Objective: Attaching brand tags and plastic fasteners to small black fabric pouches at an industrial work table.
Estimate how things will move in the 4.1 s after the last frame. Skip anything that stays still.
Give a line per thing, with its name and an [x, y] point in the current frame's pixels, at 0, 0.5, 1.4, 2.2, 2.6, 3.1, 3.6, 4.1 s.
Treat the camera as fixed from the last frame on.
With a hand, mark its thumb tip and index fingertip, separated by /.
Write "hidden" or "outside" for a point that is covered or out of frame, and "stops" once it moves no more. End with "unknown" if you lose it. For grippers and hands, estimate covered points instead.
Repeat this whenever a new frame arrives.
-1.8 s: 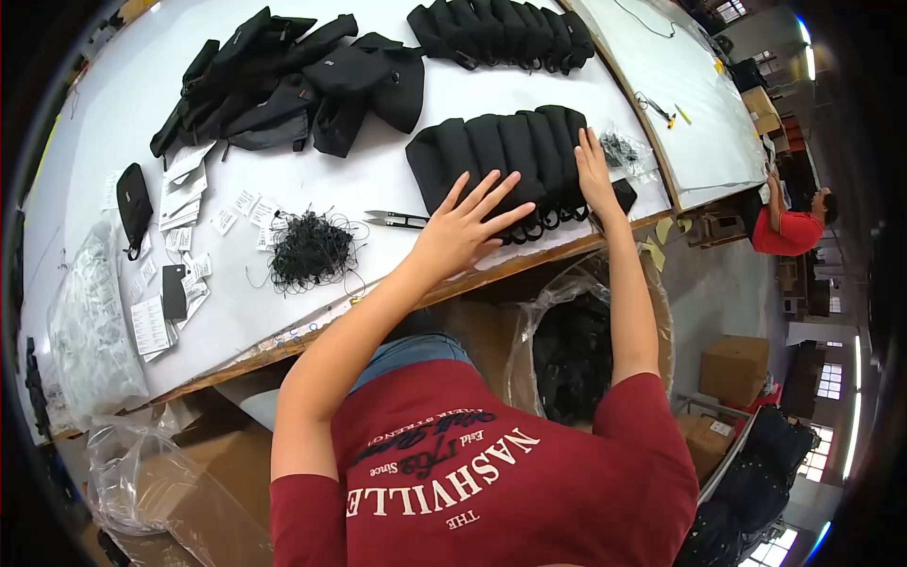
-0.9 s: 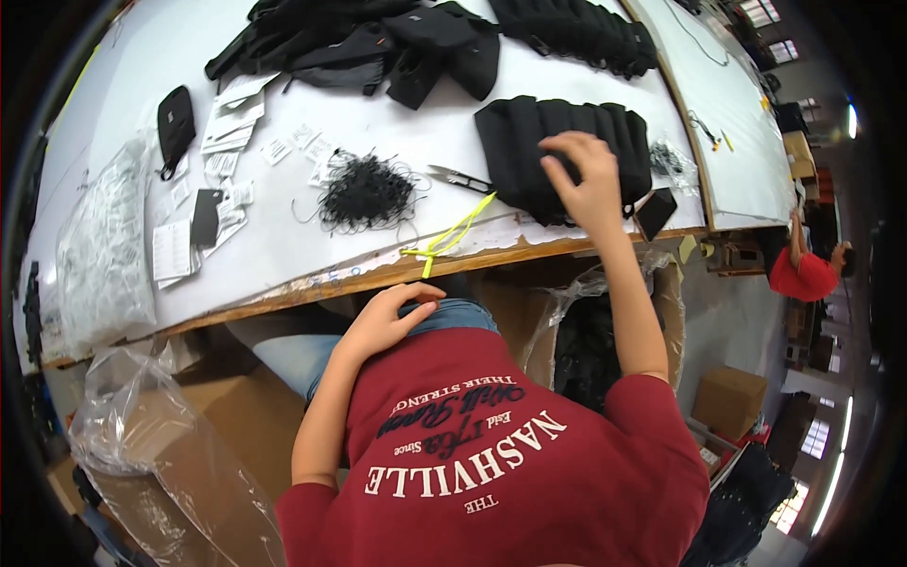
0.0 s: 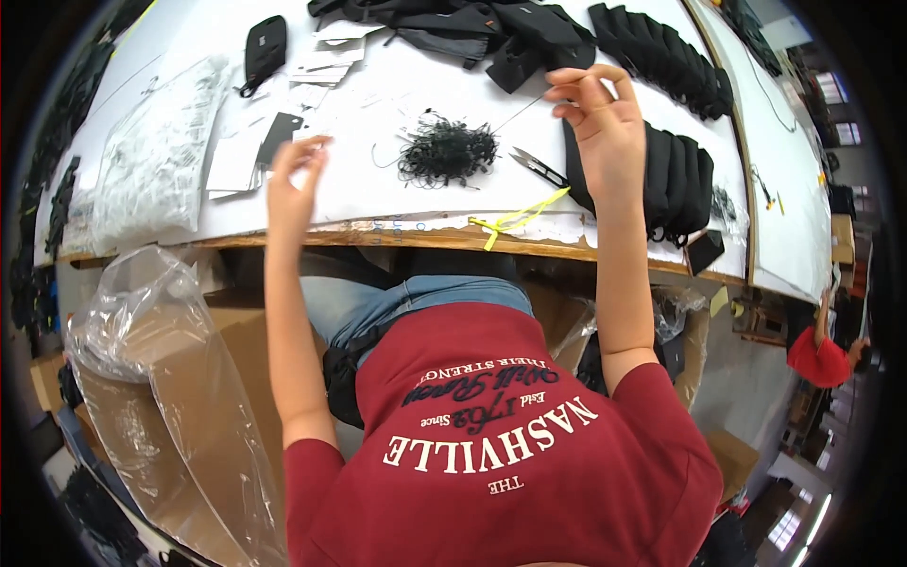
black zippered fabric pouch: [442, 43] [442, 43] [442, 43] [442, 43] [442, 43] [442, 43] [461, 45] [479, 66]
black and white paper hang tags: hidden [239, 166] [387, 189] [407, 232] [421, 279] [439, 220] [493, 243] [493, 249]
thin black string fastener: [524, 109] [508, 94] [432, 171] [434, 189] [416, 242] [453, 192] [509, 220] [512, 232]
left hand: [323, 153]/[325, 142] [270, 163]/[229, 147] [381, 223]/[351, 157] [396, 245]/[405, 214] [407, 243]/[410, 238] [437, 129]/[434, 130] [507, 70]/[492, 30] [452, 65]/[466, 45]
right hand: [590, 81]/[584, 78] [533, 34]/[523, 10] [436, 180]/[446, 157] [435, 205]/[443, 173] [431, 243]/[432, 234] [463, 222]/[468, 226] [513, 253]/[515, 254] [513, 263]/[513, 263]

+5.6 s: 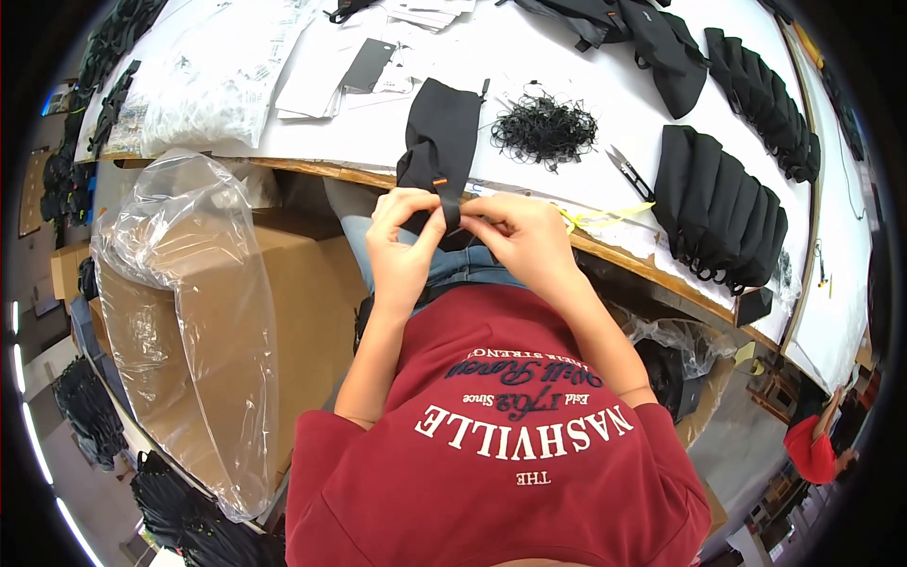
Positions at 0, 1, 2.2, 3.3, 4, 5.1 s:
black zippered fabric pouch: [441, 142] [447, 144] [442, 148] [468, 153] [480, 200] [483, 232]
thin black string fastener: [459, 214] [480, 229] [478, 233] hidden hidden hidden
left hand: [447, 214]/[439, 207] [474, 240]/[469, 239] [473, 243]/[466, 242] [454, 201]/[439, 166] [444, 228]/[454, 216] [452, 290]/[467, 273]
right hand: [470, 223]/[466, 211] [495, 217]/[493, 222] [489, 227]/[490, 228] [496, 188]/[491, 185] [515, 203]/[518, 190] [515, 187]/[518, 176]

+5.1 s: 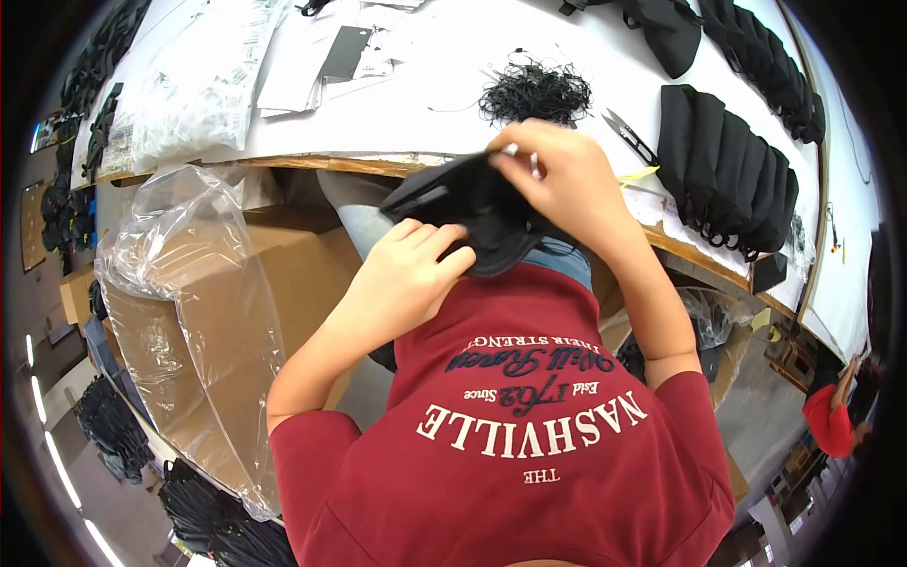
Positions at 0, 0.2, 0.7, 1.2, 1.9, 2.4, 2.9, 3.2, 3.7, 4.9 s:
black zippered fabric pouch: [475, 210] [450, 254] [433, 263] [422, 251] [453, 237] [476, 235] [475, 233] [476, 221] [495, 189] [459, 140]
black and white paper hang tags: hidden hidden [565, 224] [611, 177] [545, 125] [462, 186] hidden hidden hidden hidden
thin black string fastener: hidden hidden [526, 219] [531, 201] [538, 192] hidden hidden hidden hidden hidden
small white packet: hidden hidden hidden hidden hidden hidden hidden [416, 97] [459, 60] hidden
left hand: [450, 273]/[464, 254] [443, 297]/[437, 279] [401, 291]/[397, 277] [385, 271]/[380, 253] [433, 267]/[433, 250] [451, 256]/[454, 240] [461, 254]/[464, 238] [428, 104]/[431, 90] [460, 72]/[458, 56] [448, 145]/[445, 110]
right hand: [506, 159]/[509, 148] [513, 250]/[491, 217] [574, 239]/[562, 206] [617, 176]/[624, 172] [561, 112]/[537, 122] [486, 196]/[499, 199] [494, 249]/[505, 229] [505, 256]/[529, 236] [535, 233]/[557, 221] [583, 127]/[550, 130]

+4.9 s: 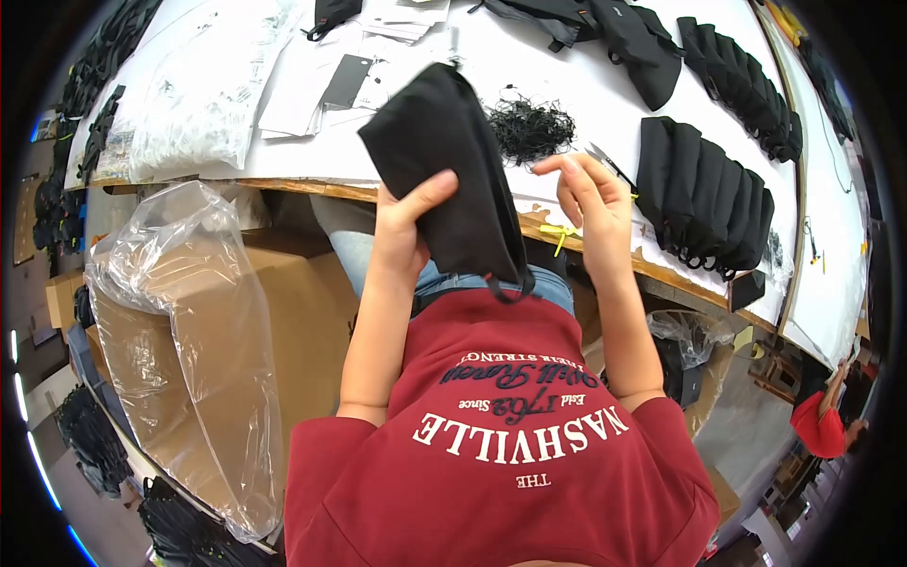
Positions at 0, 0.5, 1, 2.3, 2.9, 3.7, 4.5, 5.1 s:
black zippered fabric pouch: [451, 173] [500, 231] [491, 269] [444, 220] [424, 211] [453, 182] [480, 217] [800, 214]
left hand: [442, 178]/[439, 145] [495, 236]/[497, 194] [479, 193]/[489, 179] [394, 104]/[420, 109] [377, 101]/[401, 97] [372, 187]/[352, 118] [417, 211]/[417, 193] [422, 183]/[447, 176]
right hand: [564, 161]/[535, 165] [539, 155]/[541, 137] [507, 189]/[512, 181] [485, 267]/[490, 260] [472, 286]/[479, 279] [554, 188]/[545, 165] [532, 224]/[528, 197] [772, 255]/[783, 240]

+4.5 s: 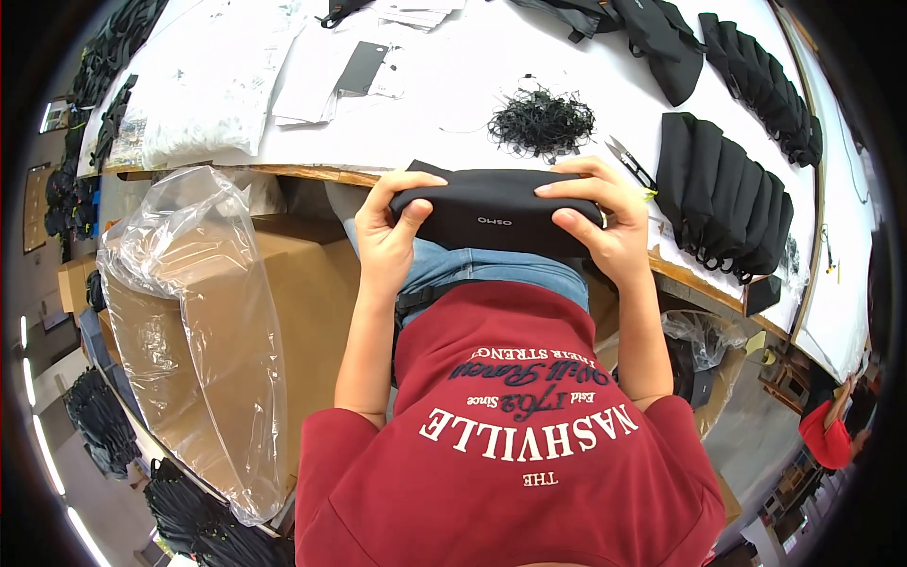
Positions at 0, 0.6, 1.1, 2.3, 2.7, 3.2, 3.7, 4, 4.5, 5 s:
black zippered fabric pouch: [496, 210] [785, 213] [770, 248] [786, 250] stops
black and white paper hang tags: hidden hidden hidden [316, 90] [321, 88] [338, 74] [317, 93] [313, 96] [462, 136] [474, 167]
thin black string fastener: hidden hidden hidden [573, 80] [632, 55] [623, 63] [627, 87] [629, 100] [519, 127] [503, 138]
left hand: [434, 200]/[434, 182] [439, 172]/[465, 166] [458, 185]/[476, 192] [336, 90]/[298, 81] [347, 89]/[316, 70] [360, 71]/[345, 68] [342, 87]/[299, 68] [333, 100]/[285, 73] [455, 142]/[443, 119] [467, 185]/[462, 164]
right hand: [550, 218]/[547, 191] [790, 265]/[802, 250] [762, 272]/[775, 251] [573, 73]/[580, 72] [660, 28]/[666, 31] [670, 27]/[677, 31] [657, 55]/[654, 58] [670, 63]/[662, 65] [532, 132]/[537, 128] [514, 152]/[521, 144]

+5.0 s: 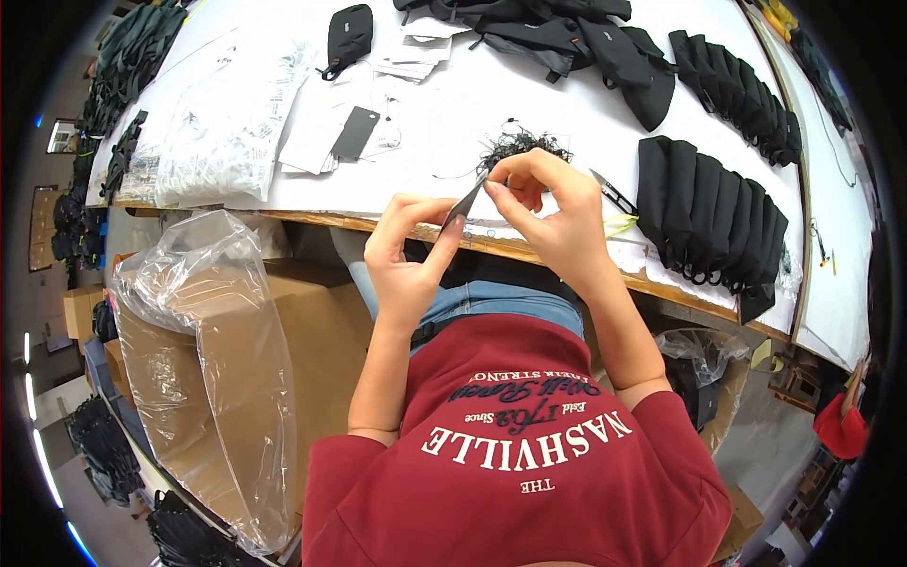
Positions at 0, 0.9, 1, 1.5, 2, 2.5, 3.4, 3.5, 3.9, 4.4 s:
black zippered fabric pouch: [553, 54] [553, 54] [553, 54] [574, 68] [565, 163] [561, 171] [566, 163] stops
black and white paper hang tags: [462, 207] [502, 259] [517, 250] [571, 241] hidden hidden hidden hidden hidden hidden
thin black string fastener: [486, 179] [501, 212] [531, 211] [594, 213] [557, 201] [552, 220] [560, 221] stops
left hand: [457, 223]/[451, 204] [490, 188]/[491, 191] [510, 142]/[511, 146] [569, 98]/[559, 88] [535, 192]/[541, 181] [540, 221]/[544, 211] [543, 216]/[540, 211] [548, 224]/[544, 219] [551, 229]/[547, 225] [555, 243]/[552, 242]
right hand: [496, 191]/[501, 182] [513, 233]/[510, 240] [537, 219]/[532, 226] [594, 226]/[585, 232] [564, 212]/[566, 208] [552, 235]/[555, 227] [586, 210]/[582, 199] [578, 210]/[576, 198] [571, 212]/[571, 199] [568, 206]/[567, 203]

